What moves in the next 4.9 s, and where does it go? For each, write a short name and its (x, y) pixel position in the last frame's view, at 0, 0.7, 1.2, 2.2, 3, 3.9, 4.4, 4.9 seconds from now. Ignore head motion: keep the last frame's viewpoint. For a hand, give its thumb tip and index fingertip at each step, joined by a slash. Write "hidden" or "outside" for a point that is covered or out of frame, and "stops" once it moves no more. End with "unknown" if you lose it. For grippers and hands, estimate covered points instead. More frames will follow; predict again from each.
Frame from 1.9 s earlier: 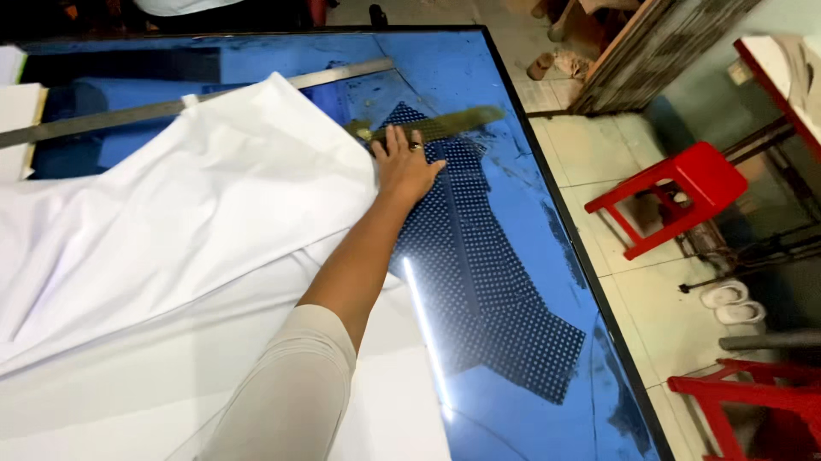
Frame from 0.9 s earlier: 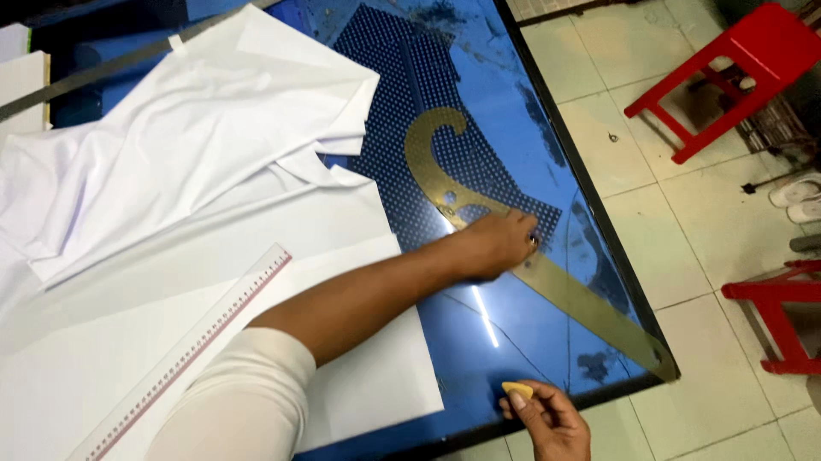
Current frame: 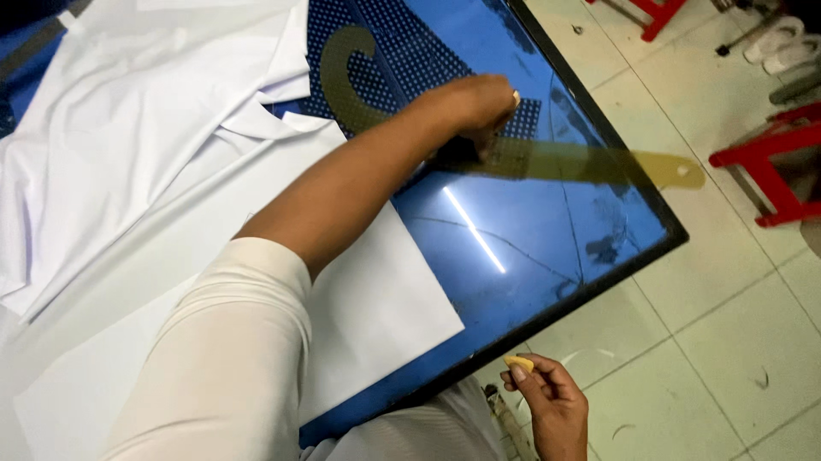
yellow French curve ruler: (462, 147) (289, 208) (308, 277) (284, 283) (297, 273) (302, 276) (306, 280) (297, 277)
yellow triangular tailor's chalk: (520, 365) (471, 416) (438, 407) (442, 397) (451, 396) (431, 384) (433, 388) (431, 379)
left hand: (475, 160)/(490, 132) (302, 209)/(290, 227) (319, 274)/(306, 279) (298, 300)/(287, 309) (299, 285)/(291, 295) (305, 288)/(298, 300) stops
right hand: (517, 371)/(517, 360) (471, 416)/(462, 411) (439, 410)/(435, 399) (444, 401)/(439, 393) (450, 404)/(450, 388) (429, 390)/(436, 385) (430, 394)/(437, 390) (425, 385)/(438, 377)

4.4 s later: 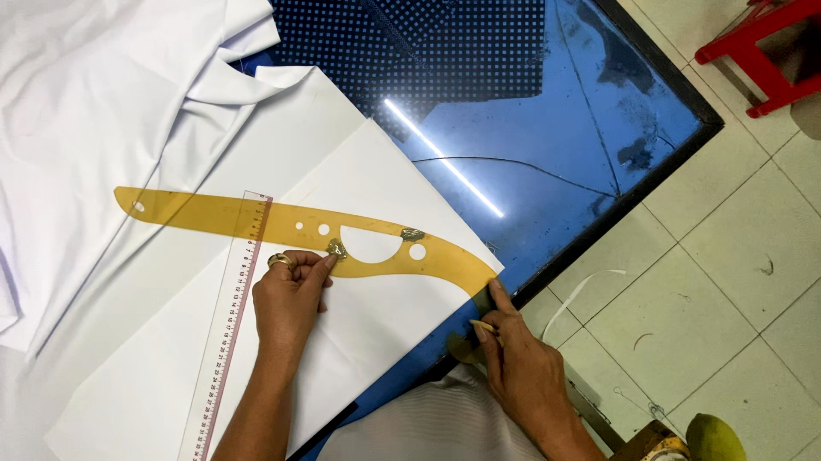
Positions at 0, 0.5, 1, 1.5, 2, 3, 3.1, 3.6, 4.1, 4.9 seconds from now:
yellow French curve ruler: (335, 236) (333, 233) (329, 253) (331, 243) stops
yellow triangular tailor's chalk: (484, 327) (478, 318) stops
left hand: (330, 257)/(325, 268) (331, 254)/(324, 265) (331, 273)/(322, 289) (328, 264)/(321, 277) (330, 265)/(322, 277) (416, 271)/(408, 245) stops
right hand: (482, 333)/(488, 327) (474, 326)/(484, 315) (476, 324)/(487, 285) (476, 317)/(486, 283) (477, 320)/(490, 275) (472, 320)/(481, 298) (474, 321)/(487, 276) (473, 321)/(487, 276) (471, 319)/(482, 283) (471, 319)/(478, 301)

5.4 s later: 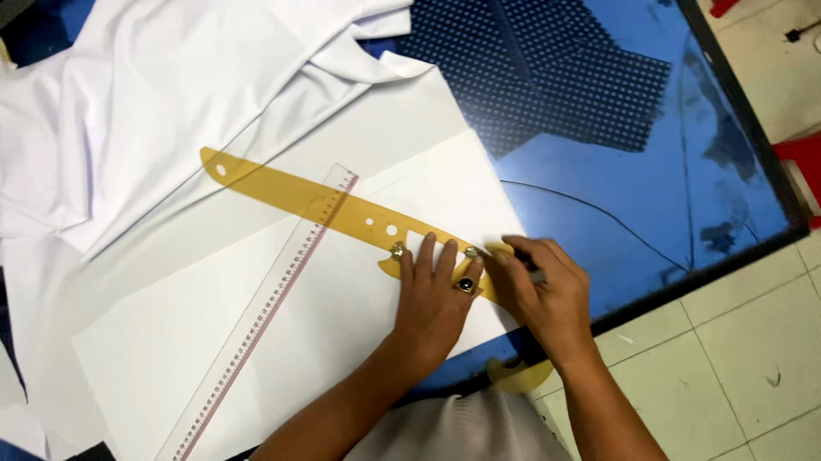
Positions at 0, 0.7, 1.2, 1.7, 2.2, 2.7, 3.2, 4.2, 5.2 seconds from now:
yellow French curve ruler: (402, 237) (403, 235) (403, 236) (401, 236) (401, 238) (403, 237) (399, 235) (286, 66) (532, 200)
clear straight ruler with red markings: (257, 309) (257, 309) (257, 309) (257, 309) (257, 309) (257, 309) (257, 309) (257, 309) (242, 330)
yellow triangular tailor's chalk: (500, 248) (442, 219) (476, 235) (499, 250) (550, 297) (589, 341) (537, 372) (461, 397) hidden
left hand: (479, 286)/(477, 261) (459, 282)/(474, 263) (455, 286)/(478, 262) (478, 287)/(479, 260) (478, 285)/(477, 260) (477, 285)/(478, 260) (472, 300)/(469, 269) outside (320, 245)/(336, 224)
right hand: (500, 252)/(503, 239) (446, 223)/(444, 211) (481, 240)/(481, 226) (505, 256)/(503, 243) (555, 304)/(556, 295) (591, 348)/(593, 335) (545, 373)/(539, 364) (422, 417)/(408, 395) (672, 206)/(670, 220)

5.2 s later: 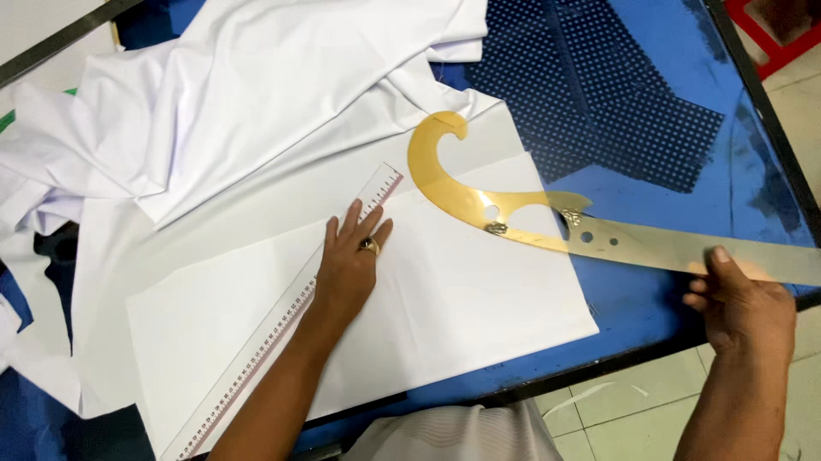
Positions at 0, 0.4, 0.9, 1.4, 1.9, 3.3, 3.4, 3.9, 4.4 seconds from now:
yellow French curve ruler: (571, 228) (573, 229) (571, 236) (576, 246) stops
clear straight ruler with red markings: (285, 311) (275, 300) (279, 294) (289, 281) stops
left hand: (369, 241)/(386, 224) (402, 202)/(427, 187) (410, 198)/(429, 187) (418, 199)/(436, 189) (414, 185)/(435, 165) (424, 192)/(437, 182) (421, 188)/(436, 179) (437, 189)/(440, 172) (439, 195)/(440, 171)
right hand: (714, 249)/(710, 263) (711, 249)/(706, 266) (710, 261)/(704, 280) (725, 291)/(721, 309) (515, 280)/(522, 245) (521, 280)/(530, 236) (522, 280)/(530, 236) (523, 280)/(531, 238) (534, 256)/(544, 262)

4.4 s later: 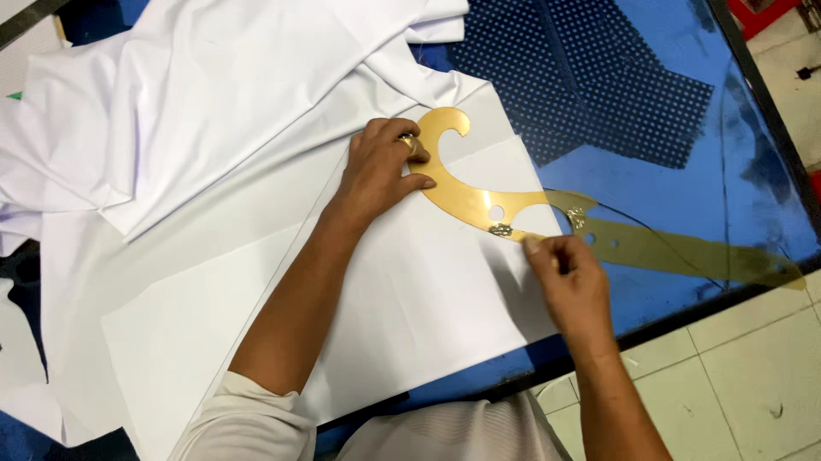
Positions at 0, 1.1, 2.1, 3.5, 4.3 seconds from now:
yellow French curve ruler: (575, 230) (578, 231) (578, 233) (566, 222) (624, 190)
yellow triangular tailor's chalk: (530, 239) (417, 193) (431, 203) (494, 379) (635, 229)
left hand: (427, 186)/(426, 161) (425, 175)/(428, 161) (425, 175)/(428, 161) (484, 229)/(475, 189) (546, 141)/(548, 149)
right hand: (530, 244)/(539, 248) (429, 203)/(427, 207) (445, 212)/(442, 217) (496, 384)/(493, 375) (634, 228)/(641, 222)

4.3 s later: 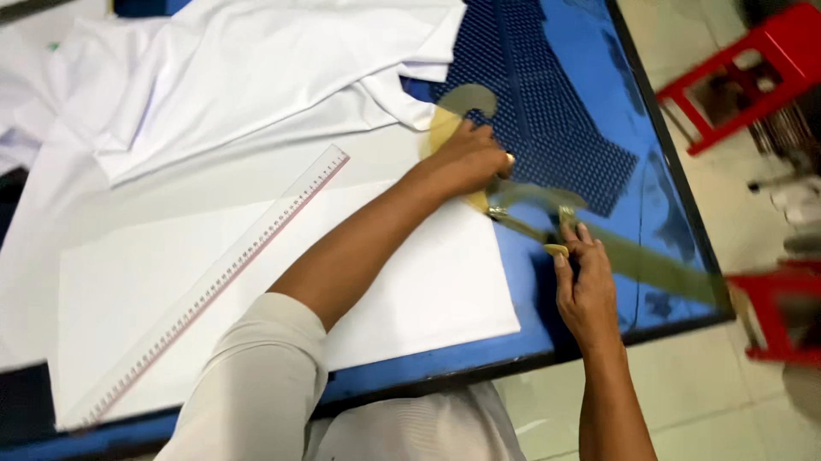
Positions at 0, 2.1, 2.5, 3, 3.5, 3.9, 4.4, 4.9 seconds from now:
yellow French curve ruler: (564, 230) (585, 152) stops
clear straight ruler with red markings: (218, 275) (247, 260) (281, 282) stops
yellow triangular tailor's chalk: (555, 250) hidden (541, 213) stops
green measuring tape: (54, 46) (54, 46) (68, 65) (130, 107) (235, 177) (233, 170) (256, 173) (215, 176)
crumpled white garment: (218, 77) (218, 77) (258, 74) (251, 77) (227, 89) (299, 89) (354, 88) (354, 88)
left hand: (501, 173)/(503, 181) (243, 235)/(243, 242) (28, 93)/(39, 88) unknown
right hand: (557, 251)/(564, 248) (337, 329)/(336, 314) (271, 362)/(277, 348) (252, 341)/(262, 337) (241, 360)/(342, 265) (387, 362)/(401, 306) (442, 311)/(441, 292) (501, 324)/(484, 317)

